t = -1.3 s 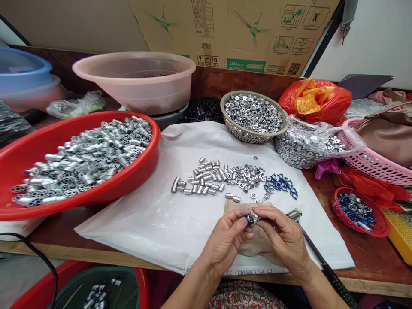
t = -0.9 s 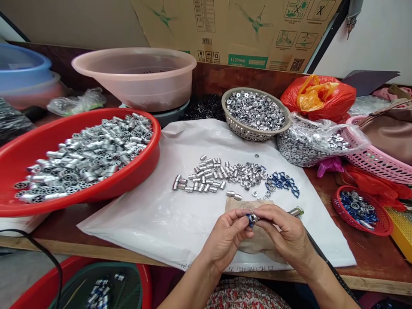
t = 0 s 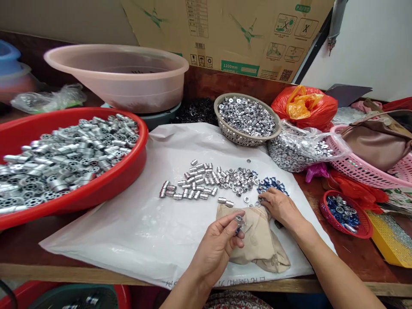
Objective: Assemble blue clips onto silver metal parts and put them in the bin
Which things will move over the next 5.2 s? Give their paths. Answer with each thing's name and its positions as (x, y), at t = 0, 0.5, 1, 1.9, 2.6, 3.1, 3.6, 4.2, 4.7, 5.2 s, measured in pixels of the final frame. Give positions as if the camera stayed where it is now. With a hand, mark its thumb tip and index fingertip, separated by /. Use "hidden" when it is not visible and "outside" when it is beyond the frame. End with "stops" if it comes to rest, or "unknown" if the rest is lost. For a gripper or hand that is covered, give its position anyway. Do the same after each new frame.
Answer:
small hammer with black handle: (310, 261) (310, 261) (310, 261) (308, 255) (289, 255) (306, 250) (306, 254) stops
silver cylinder with blue clip: (222, 200) (222, 200) (222, 200) (222, 200) (222, 200) (222, 200) (222, 200) (234, 220) (240, 232) (236, 255)
left hand: (243, 221)/(245, 213) (244, 228)/(242, 220) (245, 235)/(242, 225) (238, 231)/(248, 222) (237, 231)/(238, 206) (234, 229)/(240, 209) (164, 248)/(172, 248) (235, 219)/(238, 218) (243, 225)/(248, 228) (240, 254)/(243, 261)
right hand: (264, 198)/(261, 196) (251, 228)/(244, 221) (250, 233)/(247, 227) (294, 242)/(299, 233) (275, 253)/(267, 227) (298, 238)/(297, 231) (284, 199)/(287, 202) (242, 224)/(237, 214) (246, 239)/(237, 228) (239, 268)/(228, 264)

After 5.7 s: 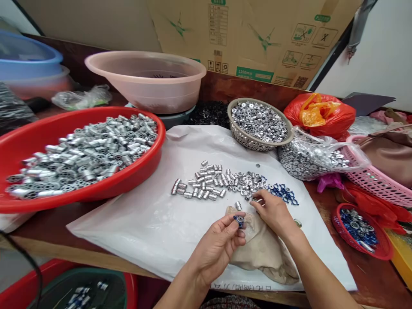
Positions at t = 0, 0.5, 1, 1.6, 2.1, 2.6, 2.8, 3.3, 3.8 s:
small hammer with black handle: (298, 225) (298, 225) (298, 225) (298, 225) (298, 225) (298, 225) (298, 225) (298, 225) (317, 260)
silver cylinder with blue clip: (239, 221) (244, 225) (243, 231) (244, 220) (241, 223) (246, 228) (247, 230) (245, 233) (243, 228)
left hand: (244, 222)/(245, 213) (246, 228)/(244, 219) (247, 233)/(246, 225) (246, 220)/(246, 215) (247, 227)/(243, 217) (246, 227)/(243, 218) (246, 229)/(243, 222) (248, 232)/(247, 228) (242, 232)/(249, 220)
right hand: (253, 203)/(250, 197) (252, 227)/(247, 220) (250, 233)/(244, 226) (256, 219)/(254, 216) (261, 214)/(254, 208) (253, 231)/(249, 222) (252, 232)/(246, 224) (254, 240)/(242, 233) (305, 256)/(302, 249)

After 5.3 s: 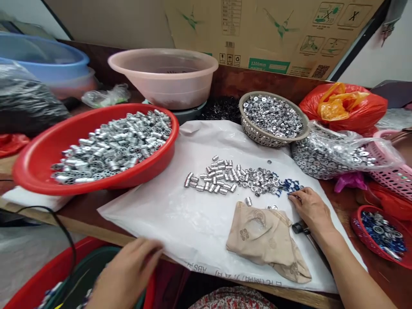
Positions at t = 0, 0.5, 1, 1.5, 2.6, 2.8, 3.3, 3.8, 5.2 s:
silver cylinder with blue clip: hidden (237, 190) (253, 238) (255, 233) (247, 216) (249, 218) (249, 215) (252, 221) (248, 219)
left hand: (173, 242)/(175, 242) (238, 195)/(242, 190) (256, 229)/(257, 245) (258, 231)/(260, 218) (252, 218)/(254, 210) (253, 219)/(253, 210) (250, 213)/(250, 208) (254, 222)/(253, 214) (252, 222)/(248, 211)
right hand: (290, 195)/(289, 197) (281, 215)/(278, 203) (260, 241)/(253, 232) (262, 242)/(255, 227) (271, 196)/(267, 195) (268, 195)/(266, 192) (263, 200)/(258, 194) (262, 223)/(256, 211) (255, 192)/(254, 190)

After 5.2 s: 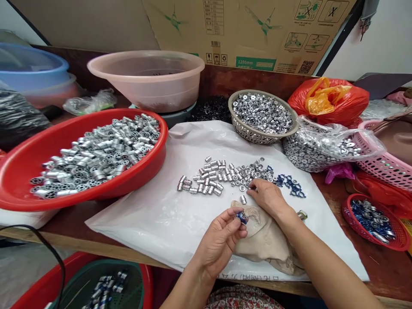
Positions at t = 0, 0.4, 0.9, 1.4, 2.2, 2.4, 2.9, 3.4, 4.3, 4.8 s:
small hammer with black handle: (303, 217) (303, 217) (303, 217) (303, 217) (303, 217) (303, 217) (303, 217) (326, 253) (308, 240) (310, 243)
silver cylinder with blue clip: (242, 218) (249, 219) (248, 225) (241, 217) (252, 220) (254, 223) (255, 229) (251, 221) (250, 222) hidden
left hand: (245, 220)/(242, 210) (250, 221)/(249, 212) (249, 225)/(249, 217) (242, 212)/(242, 199) (252, 221)/(251, 214) (253, 223)/(252, 215) (257, 228)/(256, 222) (249, 227)/(256, 214) (249, 227)/(252, 204) (128, 275)/(137, 264)
right hand: (250, 190)/(248, 188) (258, 220)/(256, 212) (254, 225)/(249, 219) (262, 196)/(258, 196) (261, 221)/(253, 212) (262, 224)/(251, 213) (261, 230)/(249, 219) (318, 251)/(317, 248) (305, 240)/(300, 223) (291, 192)/(291, 194)

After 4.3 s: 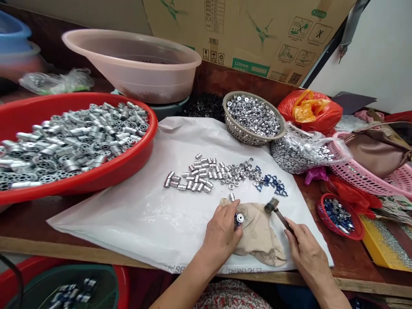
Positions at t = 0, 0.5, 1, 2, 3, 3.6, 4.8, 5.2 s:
silver cylinder with blue clip: hidden hidden (211, 184) (232, 219) (235, 211) (239, 222) (233, 211) (224, 211)
left hand: (238, 224)/(242, 201) (106, 277)/(117, 265) (212, 196)/(218, 195) (233, 213)/(238, 217) (237, 213)/(238, 206) (242, 222)/(241, 216) (237, 209)/(236, 201) (227, 208)/(227, 203)
right hand: (287, 234)/(284, 219) (277, 191)/(276, 194) (259, 208)/(255, 200) (238, 224)/(230, 215) (246, 214)/(238, 202) (248, 222)/(237, 214) (259, 185)/(253, 184) (252, 191)/(248, 190)

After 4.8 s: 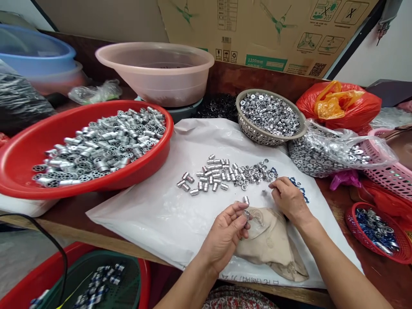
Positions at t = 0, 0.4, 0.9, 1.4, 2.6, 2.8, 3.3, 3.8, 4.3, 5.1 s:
small hammer with black handle: (319, 250) (319, 250) (319, 250) (319, 250) (316, 248) (318, 246) (291, 261) (318, 248) (290, 217) (290, 217)
silver cylinder with blue clip: (246, 216) (237, 216) (243, 216) (247, 219) (247, 225) (252, 223) (251, 224) (250, 225) hidden hidden
left hand: (251, 216)/(250, 205) (240, 213)/(240, 207) (246, 217)/(243, 210) (247, 221)/(246, 214) (250, 230)/(258, 226) (252, 228)/(259, 216) (248, 229)/(253, 206) (251, 228)/(255, 207) (142, 261)/(148, 253) (251, 222)/(254, 225)
right hand: (274, 188)/(267, 187) (267, 194)/(262, 193) (255, 202)/(248, 198) (258, 221)/(251, 211) (297, 239)/(301, 218) (314, 247)/(313, 244) (296, 280)/(289, 247) (315, 247)/(312, 233) (274, 192)/(277, 195) (250, 226)/(245, 217)

